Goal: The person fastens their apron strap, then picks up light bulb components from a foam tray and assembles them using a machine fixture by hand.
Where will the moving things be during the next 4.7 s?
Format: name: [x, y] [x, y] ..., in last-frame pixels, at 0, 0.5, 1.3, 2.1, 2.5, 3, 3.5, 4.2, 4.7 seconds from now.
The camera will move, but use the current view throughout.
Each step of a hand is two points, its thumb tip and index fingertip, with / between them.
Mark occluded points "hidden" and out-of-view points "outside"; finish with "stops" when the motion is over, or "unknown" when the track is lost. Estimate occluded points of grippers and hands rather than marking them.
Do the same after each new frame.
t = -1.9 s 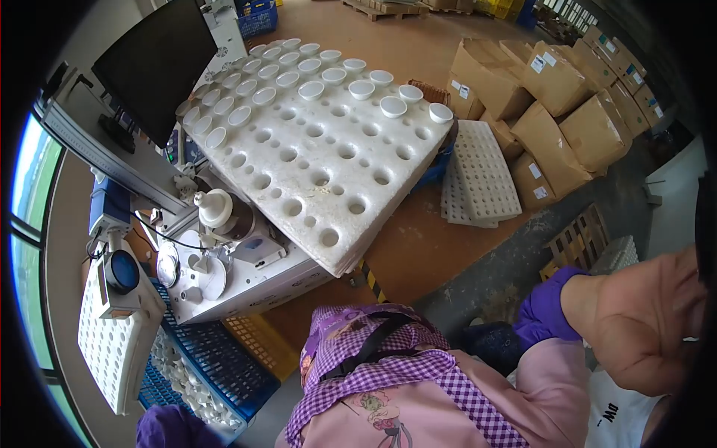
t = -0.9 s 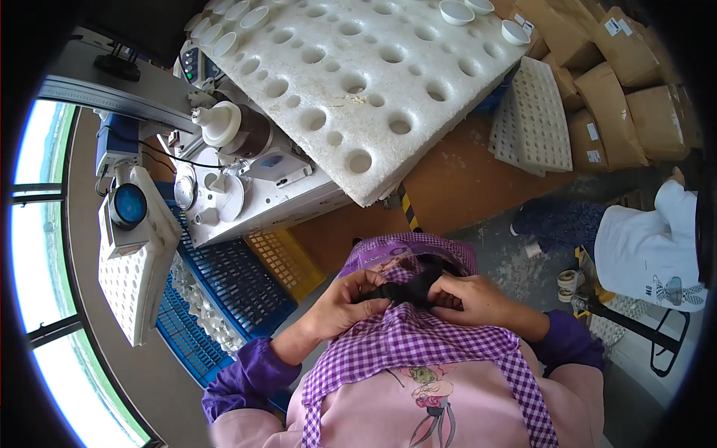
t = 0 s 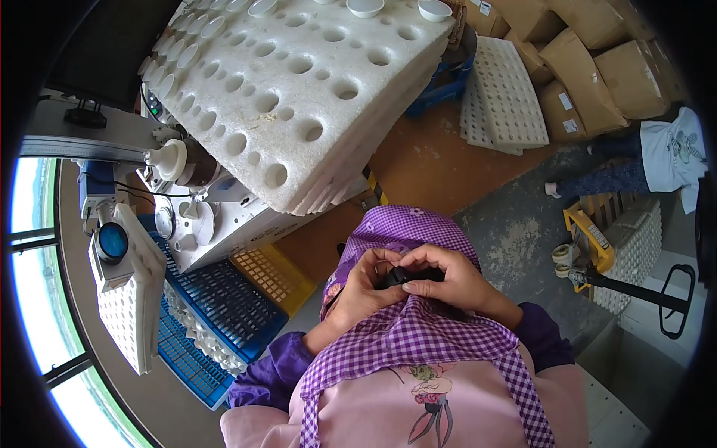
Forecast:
left hand: [405, 287]/[396, 260] [393, 280]/[396, 251] [374, 262]/[378, 250] [373, 259]/[374, 251] [374, 261]/[372, 251] [361, 254]/[359, 244] [362, 251]/[366, 239] [372, 248]/[379, 248] [375, 252]/[381, 254]
right hand: [409, 288]/[405, 264] [404, 280]/[399, 265] [389, 274]/[386, 262] [386, 276]/[389, 264] [392, 281]/[397, 268] [388, 271]/[388, 261] [377, 263]/[375, 258] [392, 254]/[390, 247] [389, 277]/[386, 263]

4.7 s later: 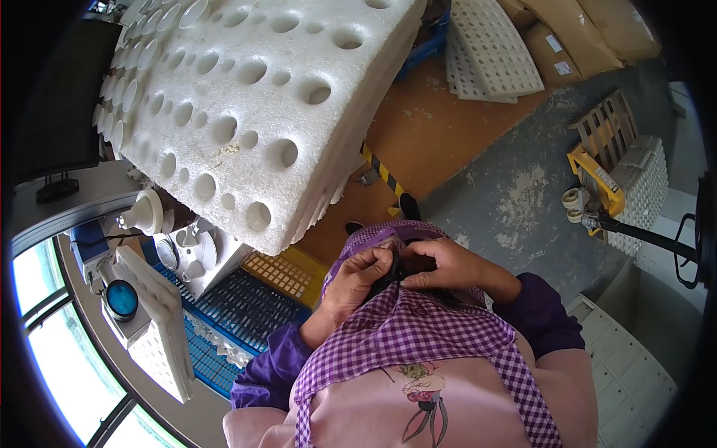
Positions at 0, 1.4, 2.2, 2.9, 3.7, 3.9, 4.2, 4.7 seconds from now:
left hand: [387, 257]/[393, 259] [395, 254]/[411, 256] [421, 289]/[410, 293] [416, 293]/[405, 295] [364, 312]/[364, 295] [364, 322]/[362, 299] [368, 328]/[367, 303] [368, 312]/[369, 293]
right hand: [406, 286]/[400, 266] [420, 293]/[424, 276] [455, 306]/[458, 294] [464, 316]/[469, 303] [459, 299]/[452, 286] [436, 298]/[428, 284] [406, 314]/[398, 294] [397, 308]/[395, 289]

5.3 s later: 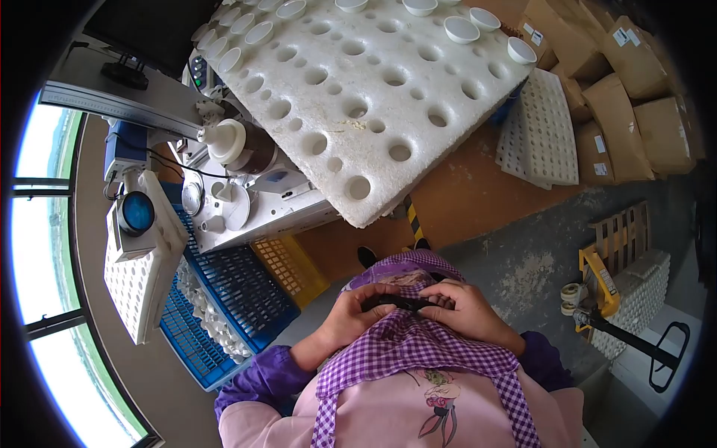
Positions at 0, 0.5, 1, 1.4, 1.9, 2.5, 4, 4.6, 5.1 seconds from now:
left hand: [395, 309]/[399, 292] [424, 326]/[426, 302] [437, 331]/[442, 312] [466, 317]/[461, 319] [485, 319]/[479, 323] [499, 313]/[493, 306] [484, 336]/[479, 322] [481, 345]/[478, 325] [491, 317]/[489, 312]
right hand: [423, 315]/[424, 298] [444, 308]/[450, 306] [467, 302]/[469, 310] [488, 304]/[482, 309] [490, 352]/[491, 349] [507, 334]/[513, 342] [499, 337]/[502, 344] [495, 353]/[498, 360] [483, 348]/[487, 331]

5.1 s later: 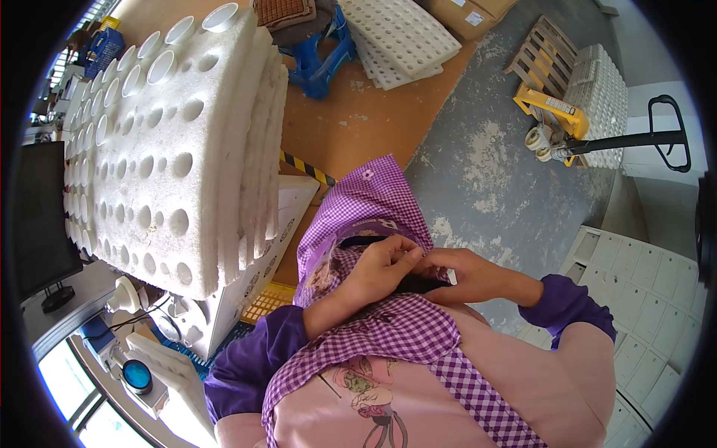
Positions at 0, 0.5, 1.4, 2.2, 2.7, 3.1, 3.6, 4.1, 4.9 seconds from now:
left hand: [418, 258]/[417, 251] [415, 254]/[415, 253] [395, 295]/[389, 291] [427, 288]/[417, 291] [440, 301]/[428, 278] [443, 298]/[429, 279] [441, 303]/[429, 285] [413, 268]/[417, 260] [429, 280]/[417, 270]
right hand: [430, 297]/[422, 276] [422, 299]/[417, 284] [434, 298]/[430, 284] [431, 261]/[432, 275] [439, 241]/[431, 261] [439, 250]/[438, 269] [445, 289]/[446, 293] [423, 306]/[419, 285] [436, 312]/[432, 299]

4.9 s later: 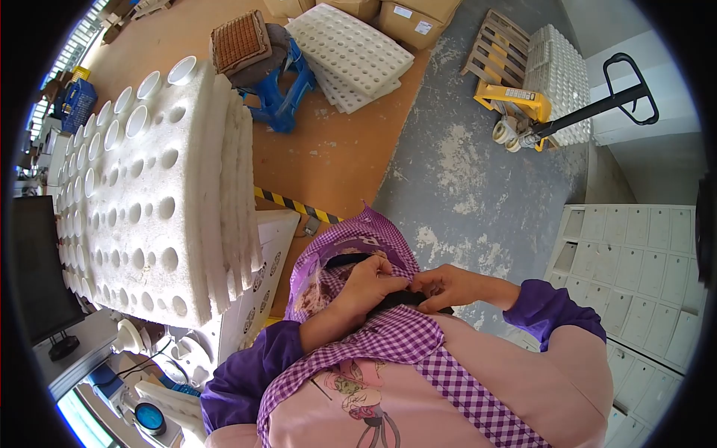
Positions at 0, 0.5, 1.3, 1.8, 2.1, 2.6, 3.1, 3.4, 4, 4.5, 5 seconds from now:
white light bulb: [127, 338] [127, 338] [127, 338] [127, 338] [127, 338] [127, 338] [127, 338] [127, 338] [120, 367] [204, 388] [219, 384]
white light bulb: [138, 120] [138, 120] [138, 120] [138, 120] [138, 120] [129, 129] [121, 279] [131, 281] [126, 297] [125, 348] [125, 343]
left hand: [406, 282]/[393, 276] [399, 284]/[385, 275] [327, 346]/[321, 329] [296, 379]/[293, 363] [285, 388]/[284, 375] [277, 393]/[278, 381] [175, 386]/[164, 387] [134, 358]/[117, 362] [117, 373]/[114, 369] [192, 395]/[192, 388] [206, 391]/[208, 384]
right hand: [419, 311]/[415, 301] [421, 311]/[427, 305] [331, 266]/[332, 262] [254, 239]/[253, 232] [143, 145]/[112, 142] [126, 119]/[114, 130] [121, 296]/[110, 276] [127, 293]/[116, 271] [127, 303]/[114, 296] [125, 356]/[116, 340] [125, 351]/[114, 336]

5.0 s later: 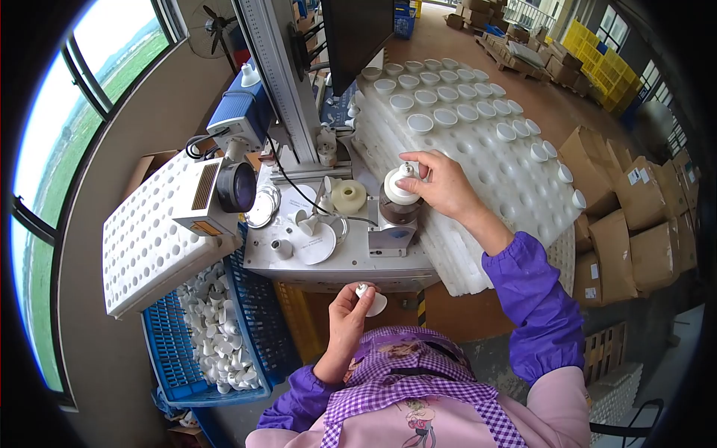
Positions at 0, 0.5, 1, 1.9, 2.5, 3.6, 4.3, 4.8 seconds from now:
white light bulb: [371, 299] [373, 307] [362, 327] [388, 321] [382, 327] [361, 321] [367, 286] [373, 254]
white light bulb: [403, 180] [402, 180] [405, 181] [405, 181] [405, 181] [405, 181] [399, 176] [402, 253]
white light bulb: [578, 199] [578, 199] [578, 199] [578, 199] [578, 199] [578, 199] [534, 182] [523, 191]
left hand: [370, 289]/[374, 288] [374, 299]/[377, 296] [365, 317]/[367, 316] [392, 310]/[395, 311] [386, 317]/[388, 318] [375, 313]/[372, 307] [416, 180]/[404, 162] [410, 253]/[400, 242]
right hand: [402, 182]/[411, 166] [400, 183]/[405, 167] [458, 198]/[465, 171] [582, 216]/[592, 204] [576, 211]/[591, 201] [570, 198]/[587, 183] [535, 189]/[538, 169] [519, 199]/[520, 184]

